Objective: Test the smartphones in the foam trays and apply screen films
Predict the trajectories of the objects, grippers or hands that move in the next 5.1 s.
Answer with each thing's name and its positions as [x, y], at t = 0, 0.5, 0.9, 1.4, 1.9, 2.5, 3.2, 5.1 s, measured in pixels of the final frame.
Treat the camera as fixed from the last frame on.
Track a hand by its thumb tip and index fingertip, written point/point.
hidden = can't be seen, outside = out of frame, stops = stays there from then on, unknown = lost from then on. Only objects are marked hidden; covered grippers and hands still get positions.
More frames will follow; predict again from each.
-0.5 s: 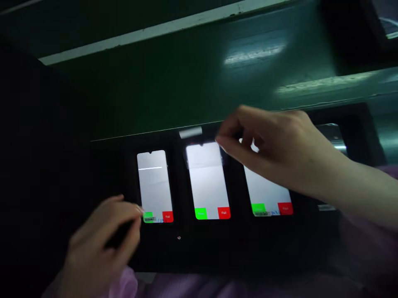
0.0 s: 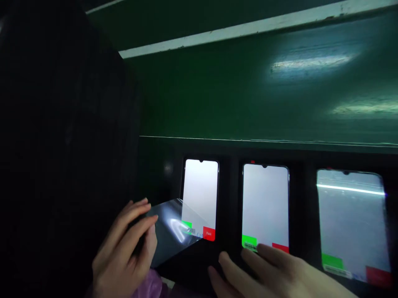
clear screen film with label: [174, 230] [178, 212] [191, 174] [205, 148] [201, 160] [197, 194] hidden hidden
left hand: [148, 223]/[157, 219] [156, 196]/[164, 188] [155, 192]/[157, 174] [156, 201]/[162, 190] [173, 219]/[189, 200] [170, 244]/[184, 233] [331, 254]/[387, 256] unknown

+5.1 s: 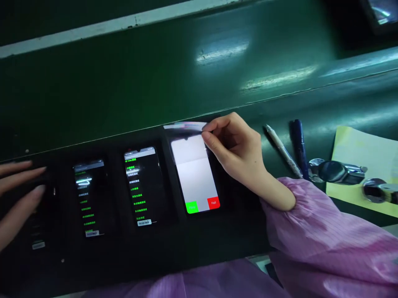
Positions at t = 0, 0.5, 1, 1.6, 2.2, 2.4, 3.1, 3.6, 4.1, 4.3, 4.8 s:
clear screen film with label: [187, 136] [191, 121] [192, 129] [198, 180] hidden hidden hidden hidden hidden hidden hidden
right hand: [203, 134]/[205, 136] [209, 125]/[211, 126] [214, 127]/[215, 129] [215, 228]/[203, 207] [144, 181]/[145, 161] [143, 168]/[147, 149] [202, 160]/[191, 152] [214, 176]/[195, 155] [167, 216]/[165, 189] [154, 190]/[152, 169] [144, 171]/[149, 150]

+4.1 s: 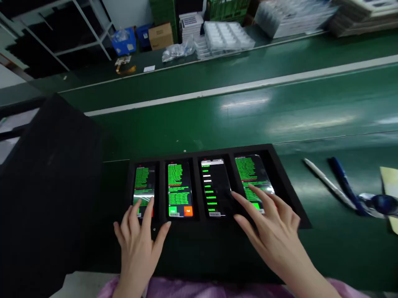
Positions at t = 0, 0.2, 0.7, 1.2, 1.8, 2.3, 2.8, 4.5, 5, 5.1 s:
left hand: [163, 220]/[152, 199] [165, 217]/[154, 197] [166, 215]/[157, 195] [172, 215]/[171, 195] [136, 228]/[136, 214] [163, 227]/[162, 209] [168, 192]/[165, 179] [134, 207]/[128, 193] [136, 217]/[132, 203] [138, 217]/[132, 203]
right hand: [236, 212]/[232, 192] [223, 192]/[219, 177] [216, 177]/[215, 165] [225, 213]/[224, 191] [254, 221]/[247, 209] [232, 222]/[234, 202] [235, 191]/[234, 174] unknown

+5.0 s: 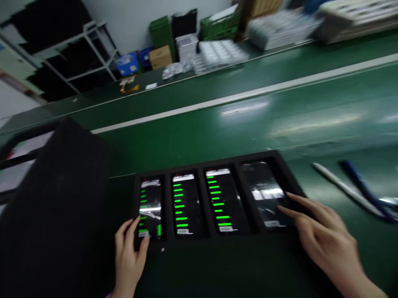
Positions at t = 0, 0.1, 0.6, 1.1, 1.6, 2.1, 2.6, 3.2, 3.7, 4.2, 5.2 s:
left hand: [143, 236]/[138, 220] [144, 236]/[138, 220] [143, 241]/[140, 222] [141, 237]/[142, 223] [140, 236]/[141, 223] [139, 238]/[143, 223] [153, 229]/[148, 209] [185, 241]/[173, 214] [196, 249]/[187, 216] [197, 248]/[187, 216] [191, 243]/[182, 219]
right hand: [298, 219]/[277, 208] [299, 216]/[280, 209] [297, 214]/[280, 208] [296, 212]/[282, 208] [273, 208]/[260, 199] [244, 222]/[236, 208] [242, 226]/[233, 214] [241, 224]/[233, 208] [240, 223]/[233, 212] [240, 223]/[234, 212] [299, 227]/[279, 213]

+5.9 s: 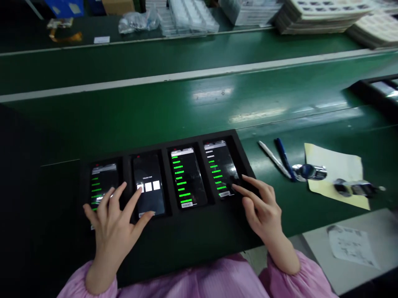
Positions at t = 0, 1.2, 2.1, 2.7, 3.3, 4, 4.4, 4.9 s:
black smartphone: [104, 184] [104, 184] [104, 184] [104, 184] [104, 184] [104, 184] [103, 211] hidden
black smartphone: [148, 185] [148, 185] [148, 185] [150, 194] [104, 228] [149, 193] stops
black smartphone: [188, 176] [188, 176] [188, 176] [189, 180] [258, 158] [192, 182] stops
black smartphone: [222, 169] [222, 169] [222, 169] [222, 169] [222, 169] [222, 169] [222, 169] [227, 177]
left hand: [149, 211]/[139, 194] [148, 219]/[139, 200] [96, 238]/[91, 219] [154, 159]/[146, 163] [71, 173]/[96, 150] [115, 164]/[114, 170] [103, 180]/[97, 175] unknown
right hand: [246, 195]/[234, 186] [207, 203]/[197, 187] [214, 201]/[200, 190] [179, 161]/[188, 151] [254, 128]/[229, 112] [212, 137]/[213, 143] [213, 152]/[218, 142] [219, 161]/[230, 153]

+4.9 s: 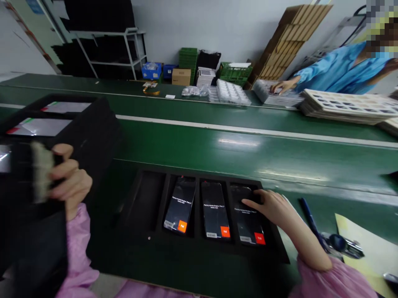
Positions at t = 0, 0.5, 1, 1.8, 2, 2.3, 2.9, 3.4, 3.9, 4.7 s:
black smartphone: [28, 211] [148, 199] [150, 193] stops
black smartphone: [248, 215] [383, 194] [261, 214] [253, 212] [246, 211] stops
left hand: [52, 159]/[83, 150] [158, 178]/[153, 172] [192, 179]/[185, 179] [176, 243]/[171, 216] [178, 238]/[172, 213] [173, 238]/[169, 218] [126, 222]/[126, 202] [159, 189]/[161, 184] [135, 190]/[137, 179] [140, 192]/[143, 182]
right hand: [242, 197]/[253, 196] [371, 184]/[317, 172] [249, 186]/[246, 182] [273, 236]/[276, 218] [273, 234]/[276, 216] [213, 242]/[213, 232] [259, 216]/[248, 201] [223, 199]/[221, 192] [242, 202]/[239, 195] [220, 198]/[217, 191]

